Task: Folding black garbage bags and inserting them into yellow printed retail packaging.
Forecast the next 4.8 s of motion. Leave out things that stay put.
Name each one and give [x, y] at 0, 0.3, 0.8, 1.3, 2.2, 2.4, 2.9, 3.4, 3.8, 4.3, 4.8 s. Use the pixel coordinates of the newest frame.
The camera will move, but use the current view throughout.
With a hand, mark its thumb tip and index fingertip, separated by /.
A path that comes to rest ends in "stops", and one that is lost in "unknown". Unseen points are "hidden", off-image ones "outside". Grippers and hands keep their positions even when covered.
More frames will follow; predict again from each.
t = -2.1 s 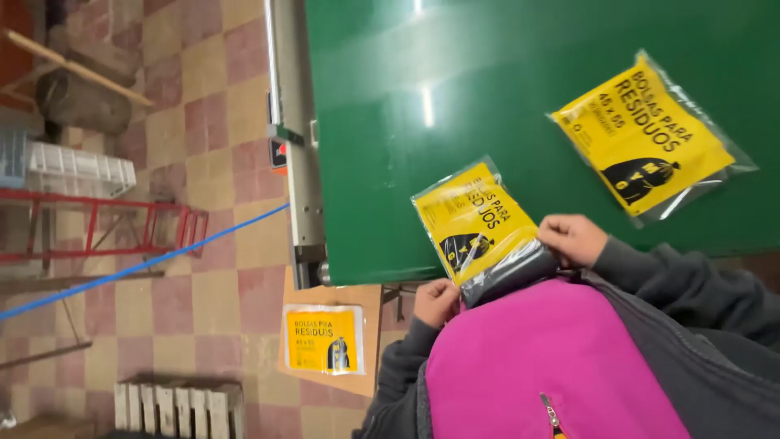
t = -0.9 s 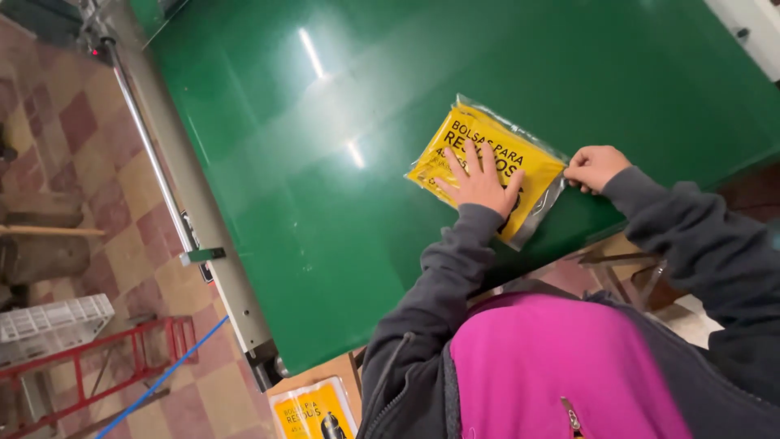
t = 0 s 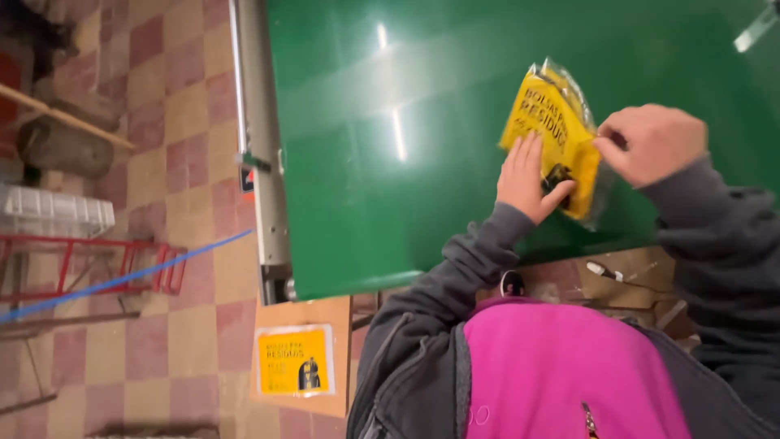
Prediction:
yellow printed garbage bag package: [546, 144] [623, 267] outside outside outside outside outside outside outside outside outside
yellow printed garbage bag package: [565, 137] [718, 332] outside outside outside outside outside outside outside outside outside
left hand: [568, 185]/[534, 140] [650, 299]/[666, 243] outside outside outside outside outside outside outside outside outside
right hand: [596, 141]/[608, 141] [706, 308]/[706, 307] outside outside outside outside outside outside outside outside outside

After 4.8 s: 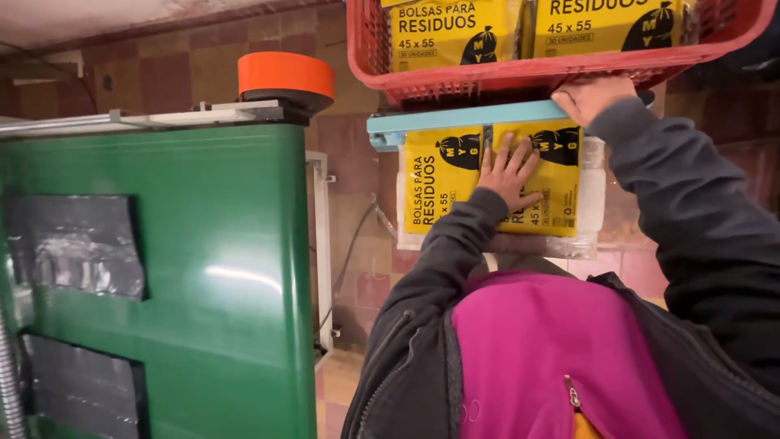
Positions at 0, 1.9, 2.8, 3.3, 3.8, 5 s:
yellow printed garbage bag package: [444, 177] [444, 177] [430, 167] [436, 175] [452, 172] [548, 53]
yellow printed garbage bag package: [539, 178] [519, 172] [519, 172] [519, 172] [533, 173] [576, 46]
light blue heat sealer arm: [512, 113] hidden hidden [497, 104] [420, 119] [420, 119]
left hand: [541, 196]/[537, 150] [457, 253]/[439, 231] [432, 200]/[395, 188] [434, 177]/[392, 167] [438, 179]/[413, 169] [373, 251]/[375, 244]

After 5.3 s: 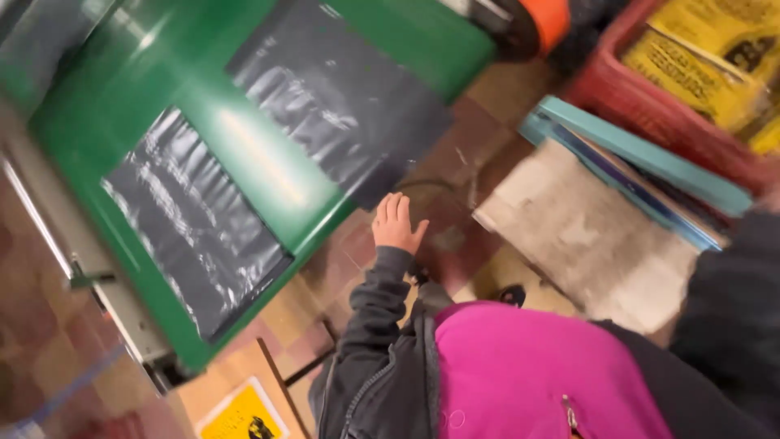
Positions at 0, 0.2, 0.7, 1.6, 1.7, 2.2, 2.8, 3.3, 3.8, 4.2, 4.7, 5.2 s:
stack of black garbage bags: [339, 100] [335, 106] [350, 112] [338, 108] [334, 112] [333, 127] [349, 133] [379, 131] [338, 141] stops
stack of black garbage bags: [197, 222] [197, 222] [197, 222] [197, 222] [197, 222] [197, 222] [197, 222] [197, 222] [234, 239] [242, 235] [229, 213] [257, 223]
left hand: [425, 221]/[407, 197] [367, 211]/[361, 188] [345, 207]/[345, 191] [270, 139]/[277, 156] [271, 141]/[278, 157] [267, 153]/[264, 156] [333, 184]/[334, 180] [316, 127]/[313, 131] [223, 315]/[188, 294] [185, 353]/[179, 345] [143, 272]/[143, 272] [152, 278]/[156, 288]

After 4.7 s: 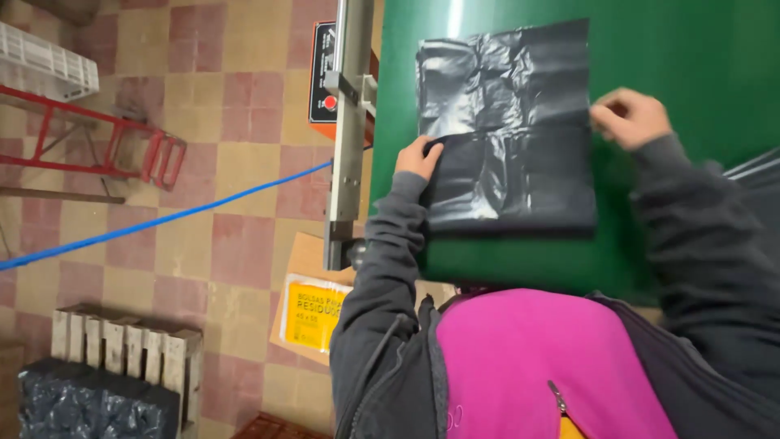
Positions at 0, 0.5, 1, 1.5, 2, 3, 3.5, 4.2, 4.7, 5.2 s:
stack of black garbage bags: [507, 128] [503, 146] [497, 170] [497, 194] [555, 218] hidden [554, 216] [589, 255] [527, 246] [525, 237]
yellow printed garbage bag package: [312, 315] [312, 315] [312, 315] [312, 315] [312, 315] [317, 317] [320, 317] [516, 157] [516, 153] [505, 150]
left hand: [440, 145]/[433, 141] [426, 148]/[415, 158] [425, 148]/[415, 155] [432, 243]/[427, 213] [519, 187]/[519, 213] [357, 330]/[348, 326] [332, 311]/[335, 310] [536, 202]/[527, 196] [544, 200]/[538, 194] [479, 221]/[465, 217]
right hand: [599, 110]/[600, 111] [545, 62]/[557, 35] [555, 137]/[555, 131] [498, 259]/[502, 220] [558, 279]/[550, 258] unknown

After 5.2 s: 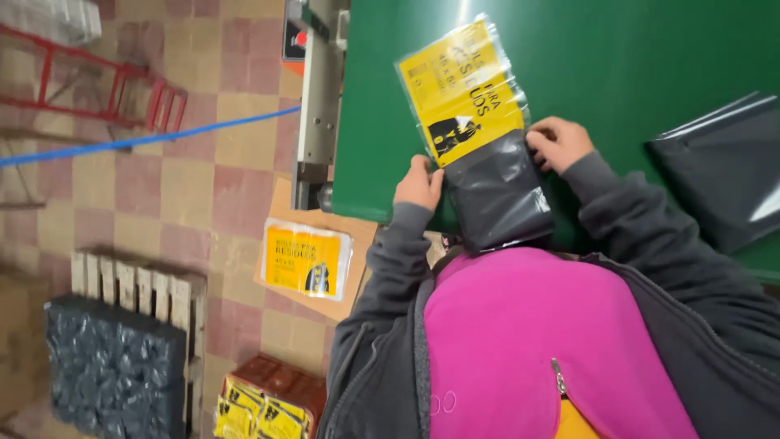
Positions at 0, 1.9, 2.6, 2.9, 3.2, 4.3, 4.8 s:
stack of black garbage bags: [725, 171] [748, 157] [678, 230] [609, 237] [574, 228] [546, 208] [580, 253]
yellow printed garbage bag package: [463, 93] [476, 174] stops
yellow printed garbage bag package: [305, 260] [314, 259] [580, 105] [582, 115] [582, 114] [565, 106] [600, 198]
left hand: [440, 170]/[427, 165] [306, 248]/[306, 249] [587, 178]/[580, 173] [584, 180]/[579, 169] [599, 181]/[601, 162] [506, 171]/[499, 166] [544, 255]/[533, 246]
right hand: [530, 138]/[528, 135] [745, 185]/[754, 164] [722, 260]/[730, 245] [660, 280]/[657, 260] [616, 265]/[630, 245] [610, 155]/[604, 163] [649, 255]/[648, 263]

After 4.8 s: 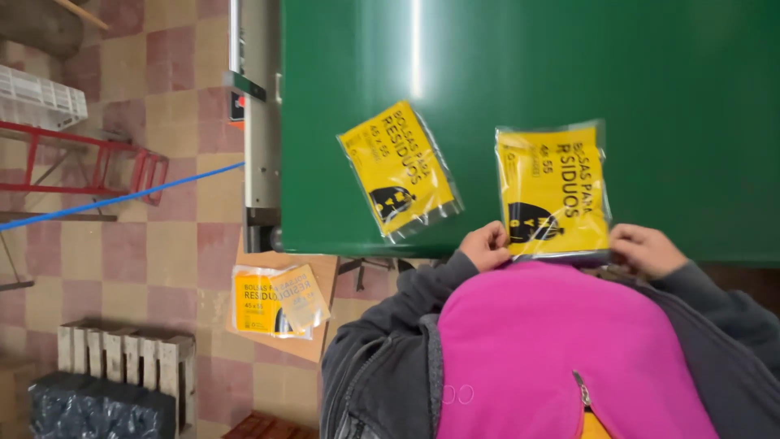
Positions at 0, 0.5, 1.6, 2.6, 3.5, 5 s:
yellow printed garbage bag package: [397, 169] [397, 169] [397, 169] [599, 396] outside outside
yellow printed garbage bag package: [552, 191] [447, 79] [458, 159] [568, 344] outside [744, 437]
left hand: [513, 251]/[502, 244] [385, 146]/[369, 149] [487, 186]/[463, 131] [569, 357]/[604, 335] [767, 427]/[758, 416] outside
right hand: [611, 239]/[612, 247] [528, 93]/[527, 102] [520, 187]/[523, 186] [601, 389]/[606, 376] outside outside

